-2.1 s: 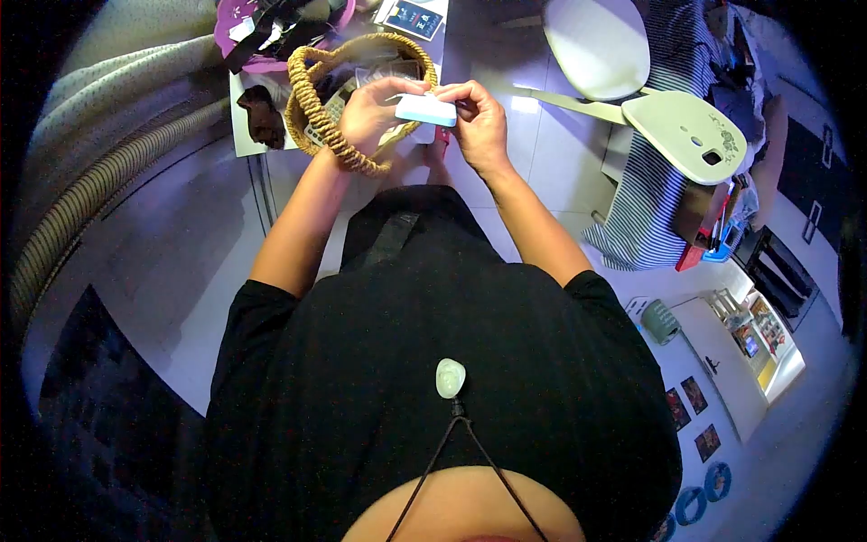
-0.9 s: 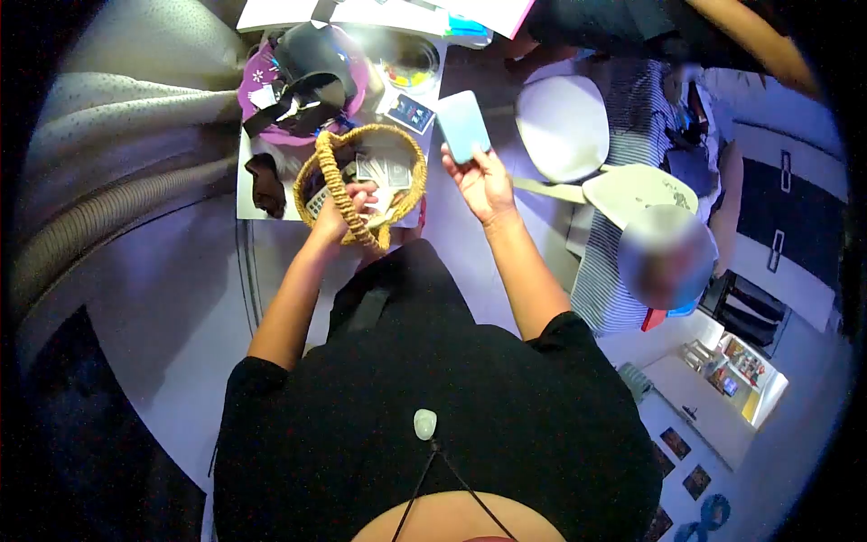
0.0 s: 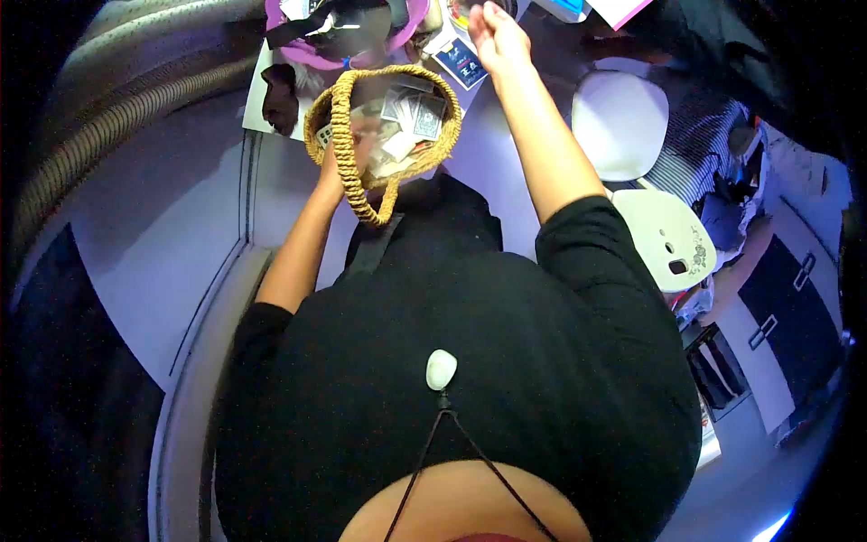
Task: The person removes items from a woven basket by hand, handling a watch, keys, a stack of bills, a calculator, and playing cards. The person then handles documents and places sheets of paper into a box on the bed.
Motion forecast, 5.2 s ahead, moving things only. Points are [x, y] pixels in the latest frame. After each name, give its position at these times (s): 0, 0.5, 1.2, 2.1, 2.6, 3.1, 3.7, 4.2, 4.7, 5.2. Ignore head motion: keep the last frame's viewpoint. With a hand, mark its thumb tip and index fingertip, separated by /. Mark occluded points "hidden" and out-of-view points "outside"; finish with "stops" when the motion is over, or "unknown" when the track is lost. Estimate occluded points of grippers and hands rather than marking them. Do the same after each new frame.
stack of playing cards: [413, 118] [413, 118] [421, 117] [405, 128] [410, 141] [390, 137] [383, 140] stops
left hand: [374, 133]/[376, 123] [393, 106]/[399, 84] [419, 109]/[397, 95] [400, 131]/[395, 116] [397, 150]/[409, 124] [405, 156]/[402, 105] [389, 147]/[394, 112] [414, 159]/[413, 111] [408, 141]/[405, 101] [406, 148]/[404, 103]
right hand: [490, 7]/[483, 5] [502, 179]/[487, 190] [494, 189]/[486, 195] [471, 156]/[470, 142] [399, 181]/[390, 130] [374, 172]/[401, 126] [383, 168]/[391, 144] [406, 131]/[387, 131] [410, 130]/[384, 133] [404, 148]/[388, 133]

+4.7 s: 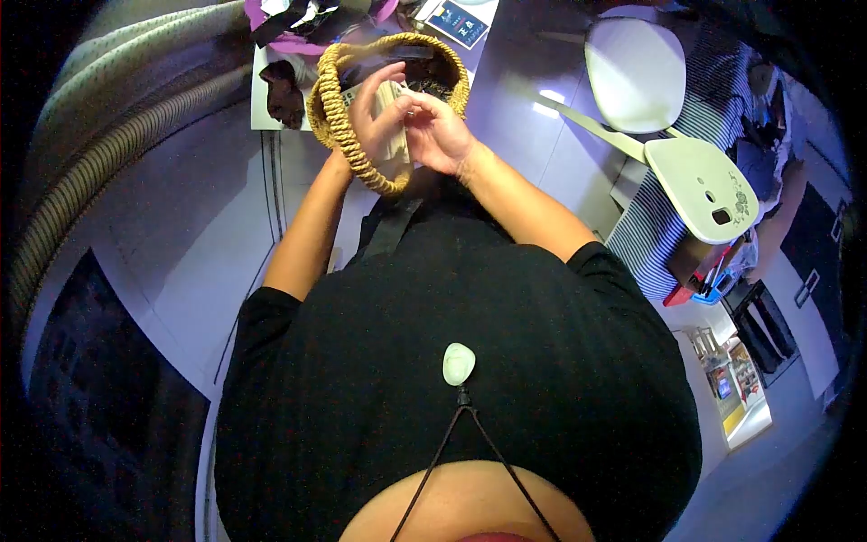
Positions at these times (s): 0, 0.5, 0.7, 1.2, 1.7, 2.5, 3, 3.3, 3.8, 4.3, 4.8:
stack of playing cards: [393, 117] [389, 112] [387, 114] [411, 116] [407, 121] [553, 175] [659, 247] [708, 249] [726, 254] [750, 247] [746, 234]
left hand: [410, 103]/[400, 66] [409, 110]/[399, 68] [397, 90]/[399, 76] [435, 141]/[416, 50] [437, 147]/[432, 77] [233, 135]/[232, 127] outside [710, 50]/[688, 20] unknown
right hand: [411, 93]/[385, 101] [408, 112]/[389, 100] [403, 109]/[384, 94] [412, 99]/[396, 88] [415, 97]/[396, 86] [550, 173]/[534, 143] [663, 247]/[659, 214] [717, 251]/[713, 221] [735, 256]/[734, 228] [761, 252]/[759, 226] [758, 236]/[756, 213]

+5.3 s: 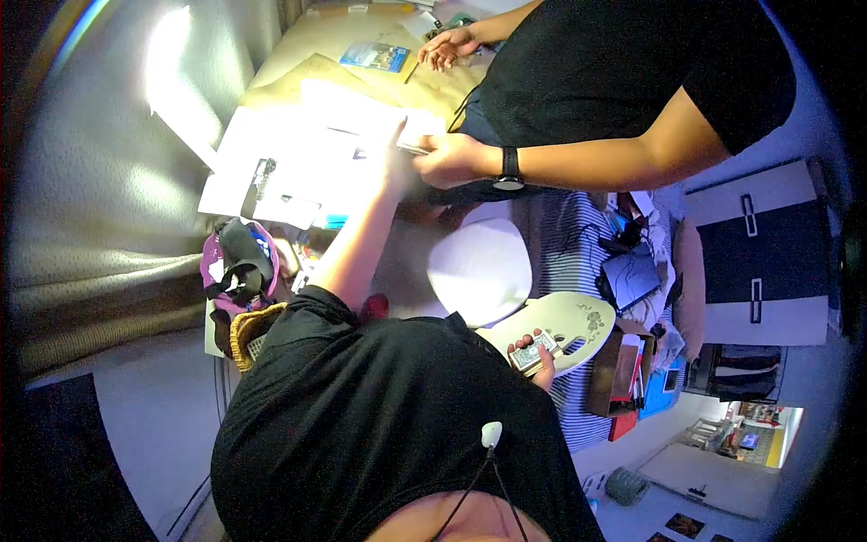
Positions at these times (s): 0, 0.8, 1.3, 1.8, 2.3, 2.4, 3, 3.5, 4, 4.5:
stack of playing cards: [535, 354] [529, 362] [502, 403] [507, 453] [540, 440] [542, 438] [544, 439] [535, 443] [566, 431] [595, 418]
stack of white paper sheets: [363, 119] [340, 97] [523, 239] [593, 351] [618, 336] [619, 333] [639, 327] [623, 379] stops
left hand: [404, 116]/[418, 120] [286, 137]/[279, 119] [473, 220]/[473, 207] [568, 332]/[570, 323] [600, 331]/[601, 323] [603, 329]/[604, 323] [623, 313]/[622, 310] [585, 320]/[580, 323] [563, 344]/[560, 344] [579, 424]/[608, 406]
right hand: [542, 346]/[537, 331] [533, 358]/[531, 340] [507, 399]/[508, 390] [516, 453]/[516, 447] [548, 440]/[543, 438] [551, 438]/[545, 437] [552, 440]/[545, 439] [542, 442]/[536, 441] [573, 431]/[569, 428] [598, 420]/[594, 403]

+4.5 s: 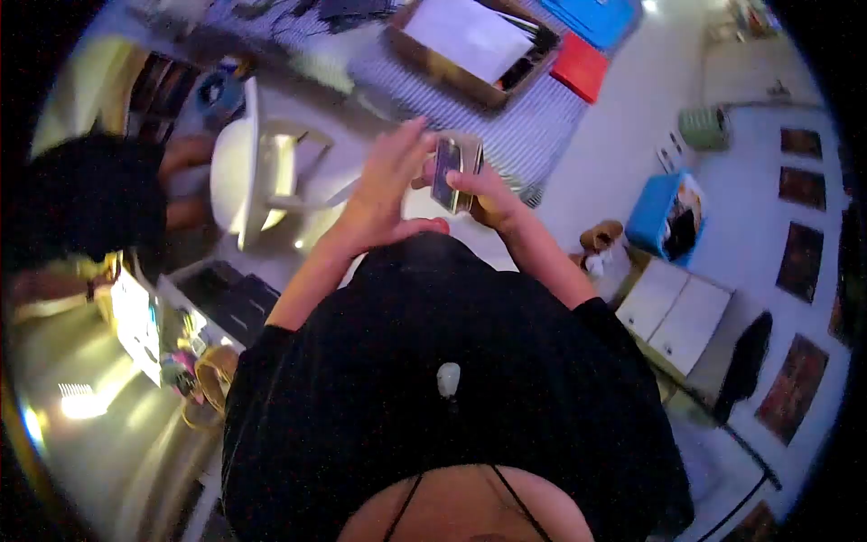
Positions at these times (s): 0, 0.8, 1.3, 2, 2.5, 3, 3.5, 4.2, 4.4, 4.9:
stack of playing cards: [455, 172] [250, 428] [210, 418] [247, 430] [245, 439] [190, 497] [184, 489] [199, 443] [235, 430] [249, 408]
left hand: [433, 217]/[430, 137] [271, 442]/[231, 432] [250, 463]/[251, 461] [236, 395]/[229, 392] [235, 396]/[234, 396] [189, 491]/[188, 491] [184, 511]/[194, 513] [190, 472]/[192, 469] [231, 432]/[226, 426] [242, 407]/[225, 398]
right hand: [450, 177]/[434, 148] [237, 434]/[245, 395] [209, 425]/[207, 413] [246, 436]/[240, 418] [242, 441]/[235, 425] [203, 514]/[191, 491] [191, 499]/[185, 484] [199, 449]/[191, 430] [229, 432]/[227, 414] [246, 410]/[244, 397]

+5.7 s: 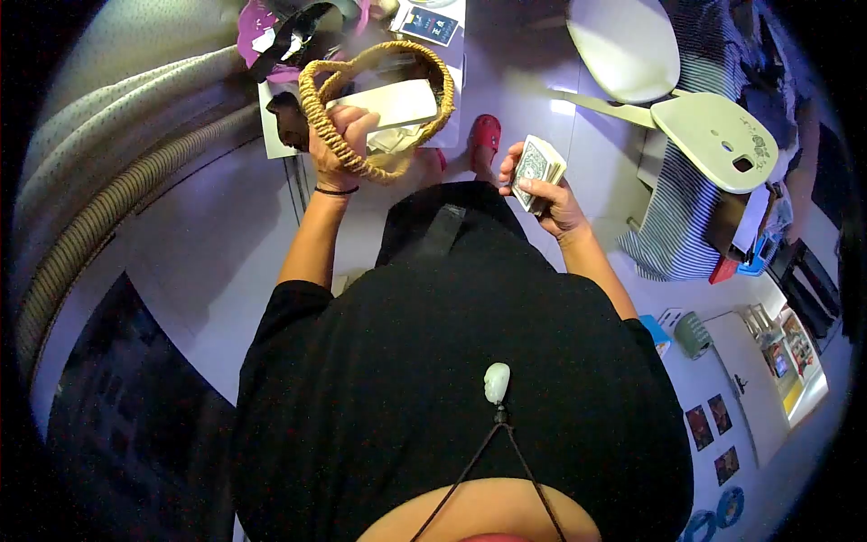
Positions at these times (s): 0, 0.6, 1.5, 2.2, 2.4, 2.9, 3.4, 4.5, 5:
woven basket with handle: [378, 108] [378, 108] [373, 107] [375, 108] [376, 108] [377, 110] [394, 120] stops
stack of playing cards: [538, 175] [484, 137] [542, 157] [547, 157] [548, 156] [549, 157] [567, 196] [647, 270] [633, 296]
white scientific calculator: [385, 106] [431, 101] [506, 117] [512, 118] [513, 116] [514, 115] [509, 130] [592, 154] [676, 215]
left hand: [370, 124]/[375, 118] [398, 111]/[413, 96] [341, 116]/[350, 131] [341, 116]/[349, 132] [349, 120]/[356, 136] [351, 132]/[354, 132] [231, 153]/[227, 138] [507, 185]/[516, 140] [612, 235]/[616, 202]
right hand: [525, 182]/[515, 151] [475, 139]/[452, 109] [536, 163]/[518, 124] [542, 161]/[523, 126] [543, 159]/[524, 123] [543, 162]/[524, 123] [564, 216]/[525, 132] [644, 268]/[643, 257] [635, 292]/[634, 282]

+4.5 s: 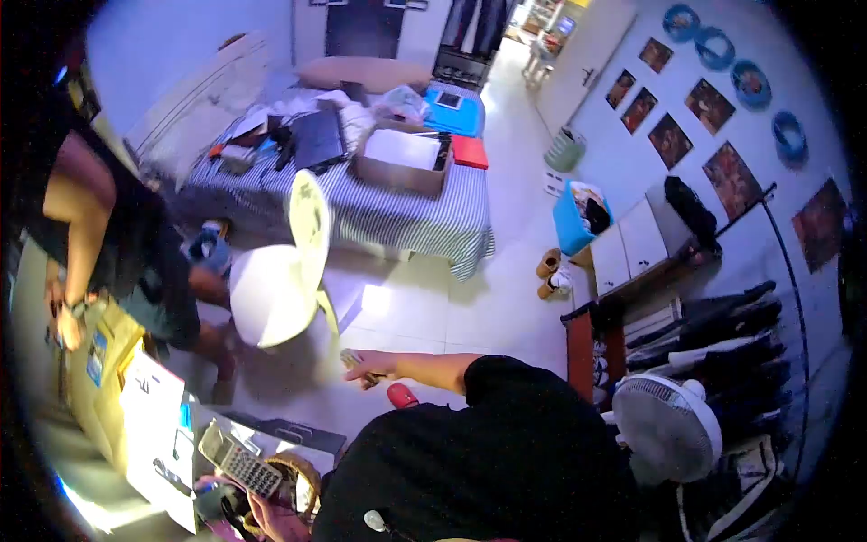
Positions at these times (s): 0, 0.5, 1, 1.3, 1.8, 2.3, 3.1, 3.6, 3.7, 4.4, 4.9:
stack of playing cards: [358, 367] [439, 326] [429, 303] [426, 260] [434, 281] [443, 325] [418, 326] [413, 336] [414, 338] [414, 348] [411, 348]
white scientific calculator: [240, 459] [269, 402] [281, 385] [285, 385] [287, 389] [292, 385] [290, 403] [296, 411] [298, 414] [299, 423] [299, 426]
left hand: [256, 489]/[250, 475] [285, 440]/[280, 428] [299, 420]/[295, 409] [304, 420]/[300, 408] [307, 424]/[299, 414] [308, 420]/[299, 411] [309, 436]/[300, 423] [316, 443]/[309, 430] [317, 445]/[311, 431] [317, 450]/[312, 436] [318, 453]/[313, 440]
right hand: [348, 378]/[352, 369] [426, 332]/[428, 325] [419, 305]/[419, 299] [419, 264]/[415, 254] [422, 286]/[426, 281] [432, 304]/[439, 330] [407, 306]/[408, 318] [402, 315]/[403, 328] [401, 317]/[403, 329] [391, 335]/[402, 343] [391, 335]/[395, 346]

